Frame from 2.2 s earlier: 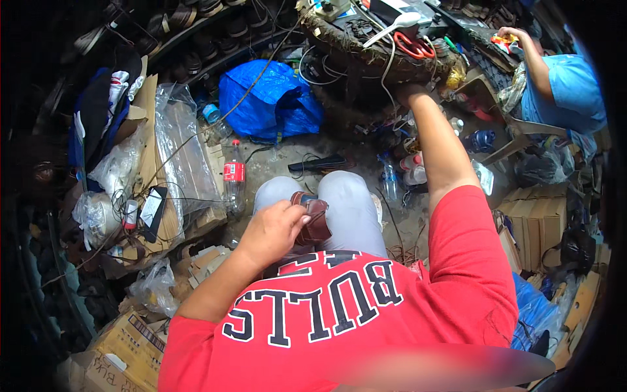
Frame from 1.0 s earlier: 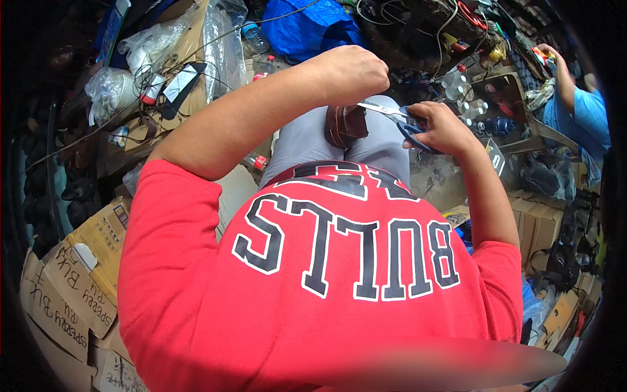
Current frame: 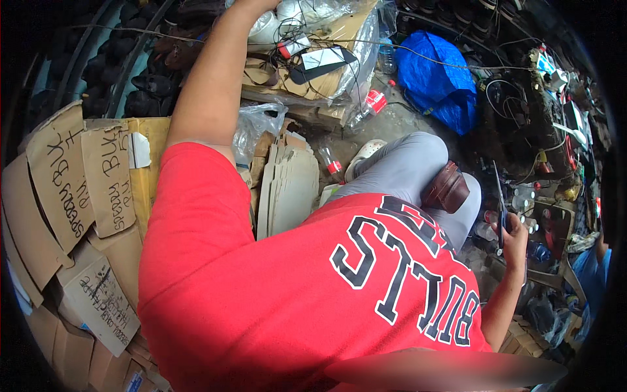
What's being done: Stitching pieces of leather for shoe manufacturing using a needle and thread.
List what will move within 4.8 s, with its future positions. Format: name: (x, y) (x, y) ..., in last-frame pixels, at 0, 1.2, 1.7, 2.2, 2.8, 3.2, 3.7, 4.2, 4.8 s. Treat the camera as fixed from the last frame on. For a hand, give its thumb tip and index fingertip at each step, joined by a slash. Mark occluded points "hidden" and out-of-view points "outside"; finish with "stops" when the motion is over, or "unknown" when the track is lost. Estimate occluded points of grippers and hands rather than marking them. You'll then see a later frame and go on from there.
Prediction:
brown and navy leather shoe upper: (446, 188) (435, 185) (436, 187) (440, 196) (489, 232) (472, 270) (482, 345) outside (317, 337)
blue-handled scissors: (502, 208) (507, 196) (500, 172) hidden hidden hidden hidden hidden hidden
red tote bag: (430, 305) (430, 305) (430, 305) (430, 305) (430, 305) (430, 305) (430, 305) (430, 305) (413, 328)
left hand: outside (438, 174)/(431, 160) (442, 192)/(447, 187) (448, 203)/(453, 194) (454, 275)/(471, 272) (512, 247)/(524, 233) (514, 297)/(531, 290) (412, 351)/(412, 370) (396, 346)/(392, 349)
right hand: (494, 226)/(500, 218) (507, 199)/(503, 198) (512, 169)/(513, 175) (509, 163)/(506, 165) (495, 241)/(491, 232) (488, 277)/(490, 270) (495, 352)/(505, 351) outside (328, 343)/(344, 344)

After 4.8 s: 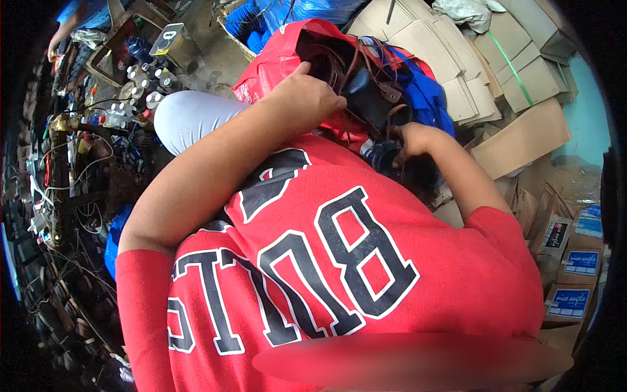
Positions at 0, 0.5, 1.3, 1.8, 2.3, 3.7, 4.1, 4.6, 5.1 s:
brown and navy leather shoe upper: (404, 165) (473, 62) (346, 69) (348, 49) hidden hidden hidden hidden hidden
brown and navy leather shoe upper: (161, 210) (161, 210) (161, 210) (161, 210) (161, 210) (161, 210) (177, 201) (160, 259) (140, 277)
red tote bag: (309, 73) (314, 84) (300, 68) (303, 68) (293, 53) hidden hidden hidden hidden
left hand: (320, 110)/(331, 108) (310, 130)/(307, 119) (339, 142)/(338, 133) (347, 131)/(343, 126) (341, 114)/(344, 105) (143, 245)/(140, 246) (133, 266)/(128, 265) (166, 252)/(174, 258) (136, 258)/(139, 262)
right hand: (398, 158)/(387, 133) (486, 63)/(478, 48) (369, 110)/(360, 93) (336, 54)/(337, 36) (297, 38)/(302, 34) (171, 198)/(168, 190) (182, 177)/(174, 179) (165, 238)/(167, 231) (121, 254)/(127, 235)

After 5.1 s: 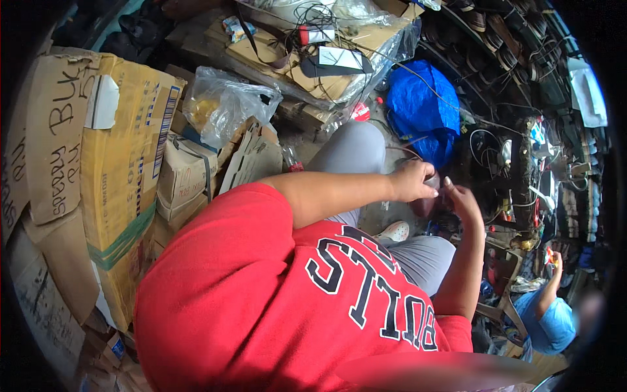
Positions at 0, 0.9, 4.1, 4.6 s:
brown and navy leather shoe upper: (428, 196) (386, 200) (376, 97) (411, 139)
left hand: (433, 195)/(427, 182) (413, 209)/(417, 198) (382, 74)/(380, 76) (405, 106)/(403, 107)
right hand: (448, 175)/(443, 190) (368, 90)/(368, 90) unknown

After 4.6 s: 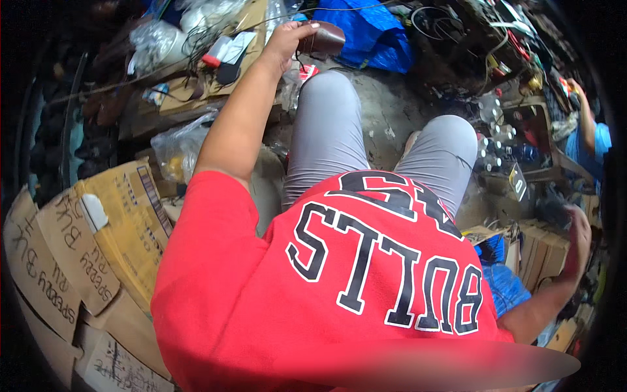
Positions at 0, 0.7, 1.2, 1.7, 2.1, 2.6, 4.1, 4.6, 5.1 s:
brown and navy leather shoe upper: (323, 39) (370, 100) (341, 101) (365, 84) (429, 84) (456, 110) (417, 118) (426, 118) (418, 119)
dark stitching thread with needle: hidden hidden hidden hidden hidden (473, 165) hidden hidden (449, 127)
left hand: (317, 27)/(319, 29) (371, 116)/(381, 103) (343, 82)/(368, 85) (387, 117)/(395, 102) (414, 62)/(434, 68) (452, 99)/(457, 97) (417, 82)/(429, 106) (429, 94)/(434, 110) (419, 90)/(432, 112)
right hand: (574, 222)/(571, 214) (399, 107)/(408, 102) (366, 113)/(388, 108) (406, 112)/(403, 122) (456, 116)/(437, 92) (479, 105)/(466, 102) (433, 134)/(427, 124) (434, 128)/(428, 118) (443, 121)/(443, 115)

